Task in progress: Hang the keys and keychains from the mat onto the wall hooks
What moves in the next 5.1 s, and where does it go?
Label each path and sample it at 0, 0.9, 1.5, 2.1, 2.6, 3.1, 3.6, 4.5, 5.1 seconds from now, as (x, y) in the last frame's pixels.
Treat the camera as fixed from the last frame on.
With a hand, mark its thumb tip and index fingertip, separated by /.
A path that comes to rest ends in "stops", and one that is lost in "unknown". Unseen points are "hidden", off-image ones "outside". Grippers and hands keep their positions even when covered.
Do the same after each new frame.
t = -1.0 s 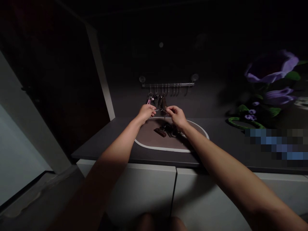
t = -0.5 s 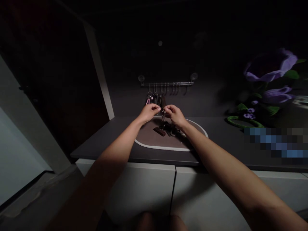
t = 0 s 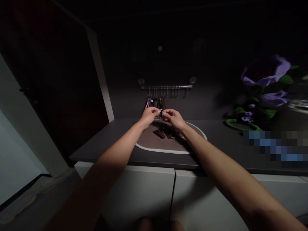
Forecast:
key bunch with tan fob: (161, 117) (166, 106) (164, 101) (163, 103) stops
small black-headed key set: hidden hidden hidden hidden hidden (165, 128) (165, 128) (163, 124) (167, 117)
left hand: (161, 111)/(160, 112) (158, 113)/(160, 112) (154, 114)/(156, 113) (154, 113)/(156, 112) (154, 114)/(156, 113) (161, 116)/(162, 115) (166, 122)/(168, 121) (164, 119)/(165, 120) (164, 113)/(164, 115)
right hand: (162, 113)/(163, 113) (169, 104)/(169, 102) (166, 95)/(166, 93) (166, 96)/(166, 96) (165, 99)/(165, 97) (169, 101)/(170, 99) (179, 112)/(177, 110) (174, 118)/(171, 116) (169, 118)/(167, 115)

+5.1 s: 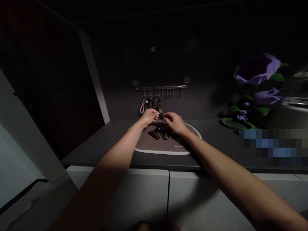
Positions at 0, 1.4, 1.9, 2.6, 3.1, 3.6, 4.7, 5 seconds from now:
small black-headed key set: (161, 117) (167, 103) (164, 99) (164, 102) (163, 102) hidden (161, 101) (161, 101)
left hand: (159, 113)/(159, 115) (157, 111)/(159, 114) (155, 112)/(156, 114) (155, 113)/(156, 115) (158, 117)/(159, 117) (160, 118)/(161, 118) (160, 123)/(162, 123) (162, 128)/(164, 129)
right hand: (164, 118)/(162, 115) (169, 98)/(170, 99) (165, 93)/(164, 94) (165, 96)/(164, 98) (165, 97)/(164, 98) unknown

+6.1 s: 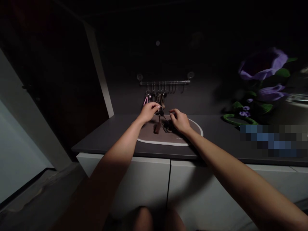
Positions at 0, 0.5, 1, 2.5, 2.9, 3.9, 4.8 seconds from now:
dark keys with brown leather strap: (159, 121) (160, 121) (162, 122) (164, 121) (167, 119) (171, 101) (171, 101)
right hand: (171, 114)/(169, 112) (164, 116)/(166, 110) (167, 115)/(166, 114) (169, 112)/(168, 113) (173, 107)/(173, 108) (174, 88)/(174, 89) (174, 88)/(175, 89)

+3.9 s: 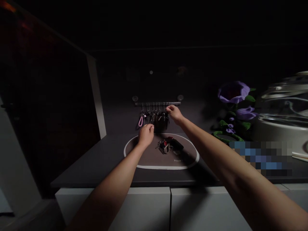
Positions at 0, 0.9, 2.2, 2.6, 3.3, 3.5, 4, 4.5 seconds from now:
left hand: (152, 127)/(154, 126) (152, 128)/(154, 128) (154, 130)/(156, 130) (158, 136)/(160, 135) (159, 140)/(160, 141) (158, 138)/(158, 139) (157, 133)/(157, 134) (157, 133)/(157, 134)
right hand: (166, 108)/(166, 110) (166, 108)/(167, 109) (167, 114)/(168, 116) (167, 136)/(166, 136) (166, 140)/(165, 140) (166, 140)/(164, 140) (164, 138)/(163, 137) (160, 142)/(158, 138)

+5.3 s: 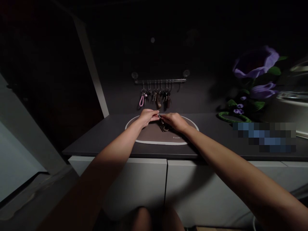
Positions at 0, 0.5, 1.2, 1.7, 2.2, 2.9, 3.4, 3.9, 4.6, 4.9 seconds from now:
silver key bunch: (161, 121) (162, 120) (170, 107) (173, 96) (172, 96) (171, 96) stops
left hand: (159, 111)/(157, 113) (160, 111)/(159, 114) (161, 112)/(163, 113) (162, 112)/(164, 113) (161, 111)/(162, 113) (160, 111)/(162, 113) (160, 112)/(162, 113) (162, 113)/(164, 114) (165, 121)/(170, 120) (164, 121)/(168, 121)
right hand: (162, 119)/(158, 117) (164, 114)/(161, 114) (172, 100)/(171, 101) (175, 86)/(174, 88) unknown

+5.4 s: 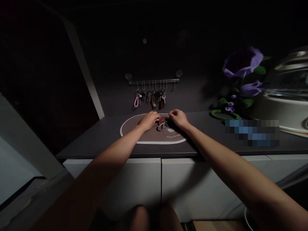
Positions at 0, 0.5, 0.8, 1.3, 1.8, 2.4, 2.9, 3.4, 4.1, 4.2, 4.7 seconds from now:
key with red tag: (162, 119) (160, 119) (158, 119) (154, 118) (153, 118) (157, 117) (158, 119) (160, 119) (165, 113) (168, 112) (178, 95)
left hand: (158, 120)/(160, 120) (157, 117)/(160, 118) (155, 116)/(158, 117) (153, 114)/(155, 114) (153, 112)/(154, 112) (158, 110)/(157, 110) (160, 111)/(160, 110) (160, 111)/(159, 110) (159, 109)/(160, 109) (160, 109)/(161, 109) (165, 108)/(167, 109)
right hand: (170, 114)/(169, 115) (167, 115)/(166, 116) (166, 117)/(165, 117) (165, 118)/(165, 118) (166, 116)/(165, 117) (161, 113)/(161, 113) (160, 114)/(159, 112) (160, 113)/(159, 112) (166, 107)/(165, 108) (169, 104)/(168, 106) (177, 88)/(177, 90)

